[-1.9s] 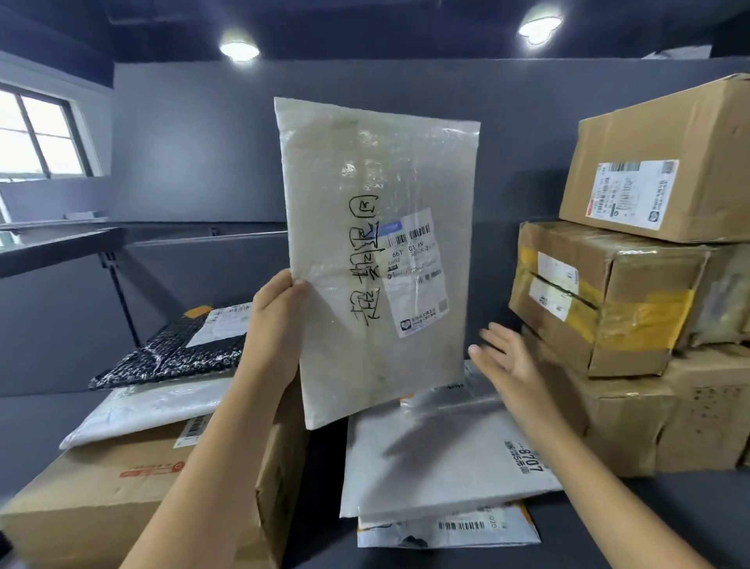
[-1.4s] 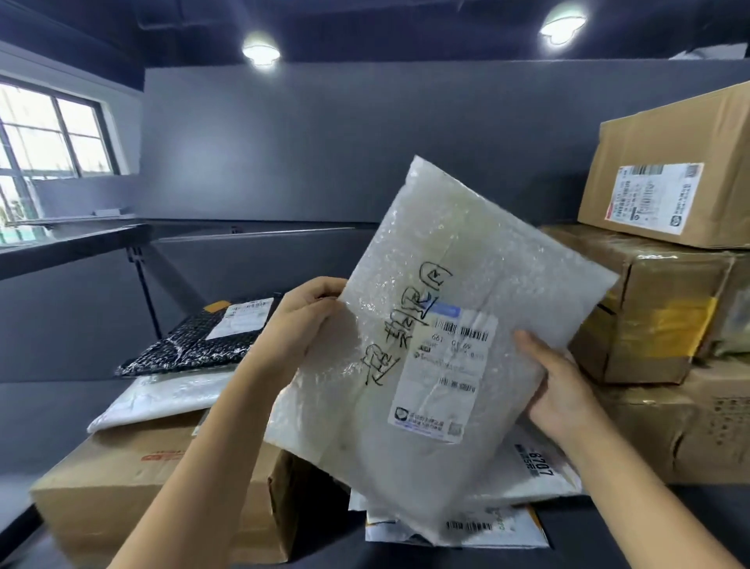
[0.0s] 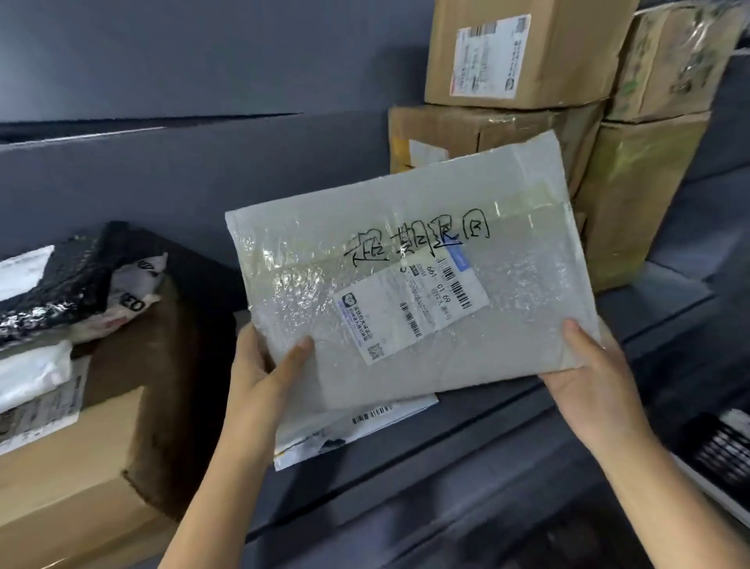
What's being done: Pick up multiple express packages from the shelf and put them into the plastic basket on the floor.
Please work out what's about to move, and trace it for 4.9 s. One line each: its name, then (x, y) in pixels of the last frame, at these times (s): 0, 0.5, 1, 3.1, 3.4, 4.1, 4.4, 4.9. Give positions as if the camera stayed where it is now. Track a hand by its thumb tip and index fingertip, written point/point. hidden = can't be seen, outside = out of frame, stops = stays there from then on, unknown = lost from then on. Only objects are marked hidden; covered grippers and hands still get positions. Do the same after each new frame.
large white bubble mailer with handwriting: (416, 282) (555, 345) outside outside outside outside hidden hidden
left hand: (313, 334)/(293, 319) (445, 394)/(416, 361) (635, 547)/(611, 535) outside outside (637, 504)/(617, 504) (561, 452)/(538, 452) (355, 429)/(347, 411)
right hand: (561, 318)/(549, 295) (706, 401)/(704, 370) outside outside outside (644, 512)/(661, 529) (593, 467)/(608, 485) (455, 387)/(451, 397)

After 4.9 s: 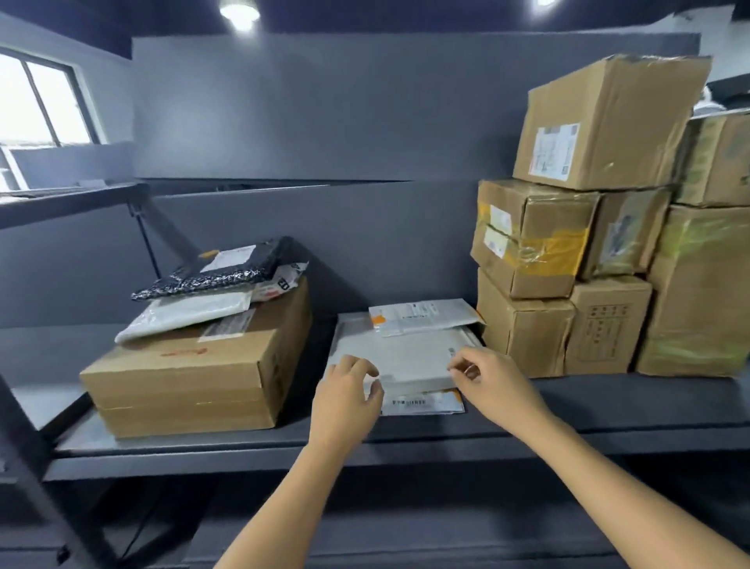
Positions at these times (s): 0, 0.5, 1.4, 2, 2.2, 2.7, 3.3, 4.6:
small white mailer with orange tape: (424, 316) (424, 316) (412, 319) (395, 303) (405, 291) (412, 306) (349, 253) (216, 248)
left hand: (375, 377)/(375, 368) (377, 345)/(374, 347) (361, 323)/(371, 320) (324, 297)/(333, 291) (346, 324)/(354, 323) (352, 302)/(370, 307) (297, 261)/(308, 260) (285, 243)/(293, 234)
right hand: (452, 372)/(446, 377) (392, 339)/(390, 333) (372, 347)/(368, 333) (428, 313)/(432, 303) (441, 266)/(441, 258) (423, 239)/(419, 228) (373, 259)/(362, 249) (362, 277)/(364, 277)

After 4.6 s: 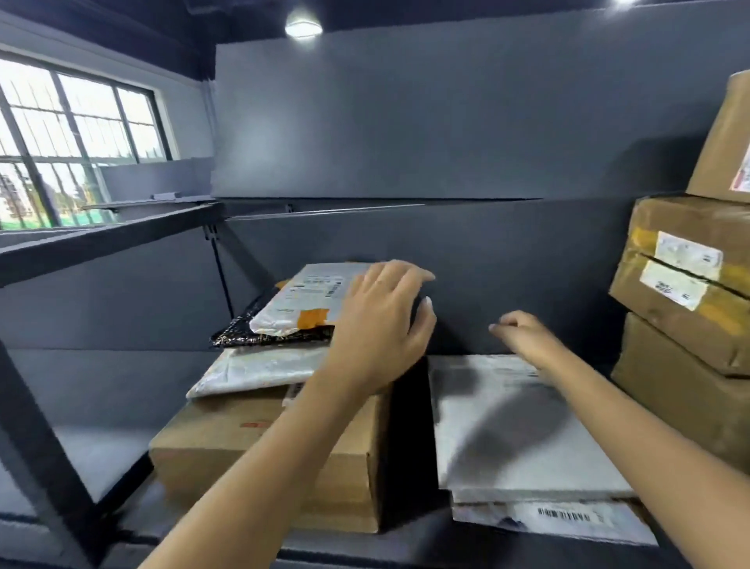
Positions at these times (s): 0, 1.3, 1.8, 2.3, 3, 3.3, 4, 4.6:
large white bubble mailer printed 8707: (521, 428) (582, 356) (600, 354) outside (568, 271) (524, 339) (338, 291) (319, 307)
left hand: (423, 299)/(425, 281) (480, 384)/(461, 359) (499, 392)/(472, 366) (579, 289)/(540, 225) (435, 243)/(410, 270) (406, 298)/(395, 316) (258, 296)/(259, 266) (252, 308)/(259, 290)
right hand: (488, 329)/(490, 329) (660, 367)/(688, 342) (676, 331)/(701, 308) (666, 338)/(631, 307) (707, 256)/(711, 225) (614, 321)/(602, 307) (418, 256)/(422, 234) (379, 287)/(384, 287)

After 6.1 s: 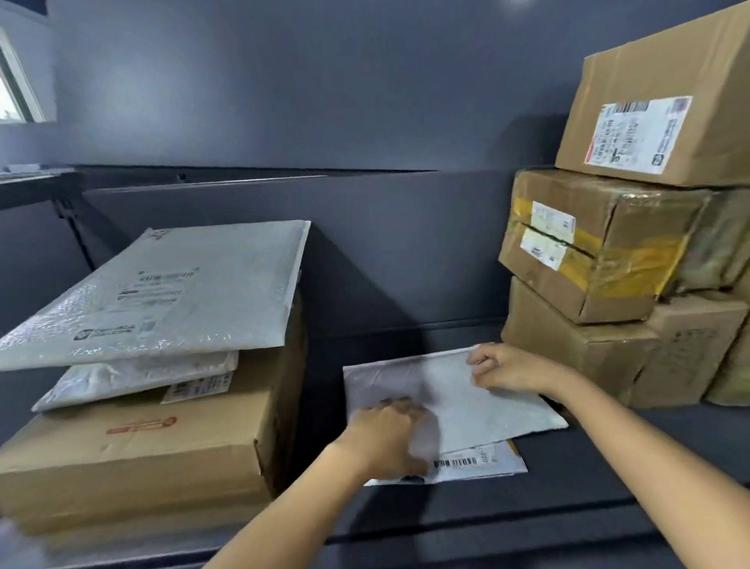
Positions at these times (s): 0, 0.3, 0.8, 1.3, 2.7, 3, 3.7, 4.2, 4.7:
white padded mailer with yellow-marked label: (451, 399) (455, 395) (458, 284) (485, 291) (450, 226) (238, 219) (186, 269) stops
small pouch with orange tape and handwriting: (457, 465) (457, 465) (457, 465) (457, 465) (457, 465) (457, 465) (457, 465) (433, 448) (451, 461)
left hand: (429, 469)/(423, 408) (417, 442)/(432, 410) (373, 274)/(380, 290) (389, 281)/(403, 286) (401, 214)/(368, 168) (187, 208)/(179, 189) (99, 243)/(98, 233) (394, 266)/(394, 244) (405, 385)/(404, 366)
right hand: (472, 382)/(466, 365) (469, 384)/(462, 368) (588, 239)/(607, 203) (594, 268)/(568, 225) (498, 293)/(492, 254) (295, 234)/(305, 199) (308, 265)/(310, 253) (437, 432)/(436, 391) (451, 437)/(445, 415)

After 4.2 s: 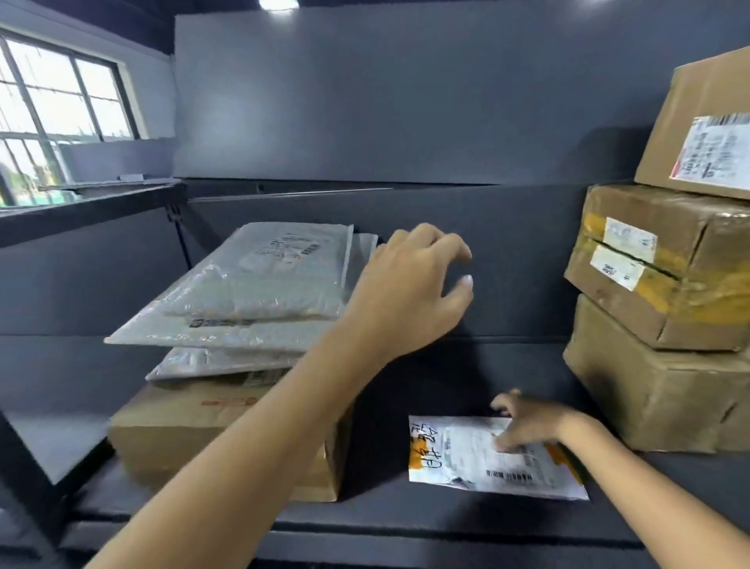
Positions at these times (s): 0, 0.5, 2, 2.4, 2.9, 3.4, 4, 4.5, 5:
small pouch with orange tape and handwriting: (492, 456) (504, 468) (533, 327) (600, 380) outside hidden hidden outside outside
left hand: (465, 277)/(464, 256) (461, 394)/(460, 376) (420, 382)/(433, 376) (490, 390)/(507, 389) outside unknown
right hand: (492, 446)/(492, 405) (507, 453)/(501, 430) (551, 324)/(545, 313) (628, 374)/(619, 361) outside unknown

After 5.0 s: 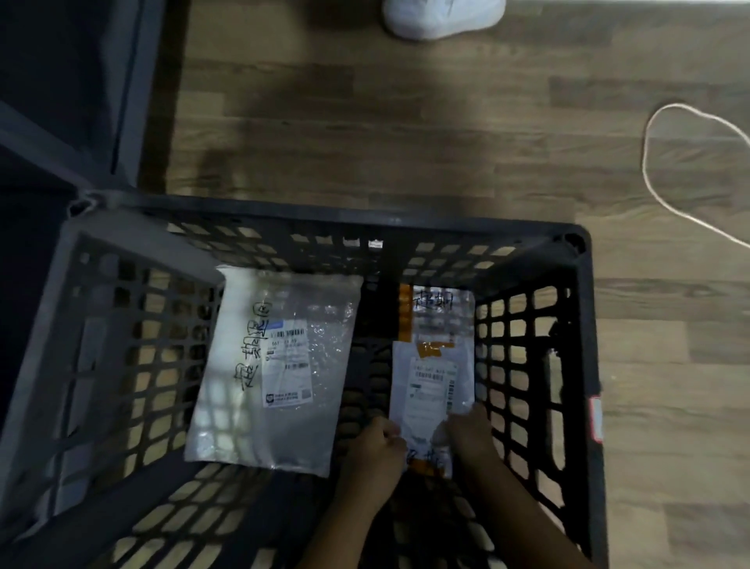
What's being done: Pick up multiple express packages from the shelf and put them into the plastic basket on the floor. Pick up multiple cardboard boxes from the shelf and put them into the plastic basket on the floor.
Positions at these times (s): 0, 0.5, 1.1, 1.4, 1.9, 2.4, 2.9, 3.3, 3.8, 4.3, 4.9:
small pouch with orange tape and handwriting: (431, 401) (476, 435) hidden hidden hidden hidden hidden hidden hidden hidden hidden
left hand: (399, 428)/(404, 424) (348, 439)/(355, 494) unknown
right hand: (449, 424)/(447, 409) (364, 465)/(345, 494) unknown

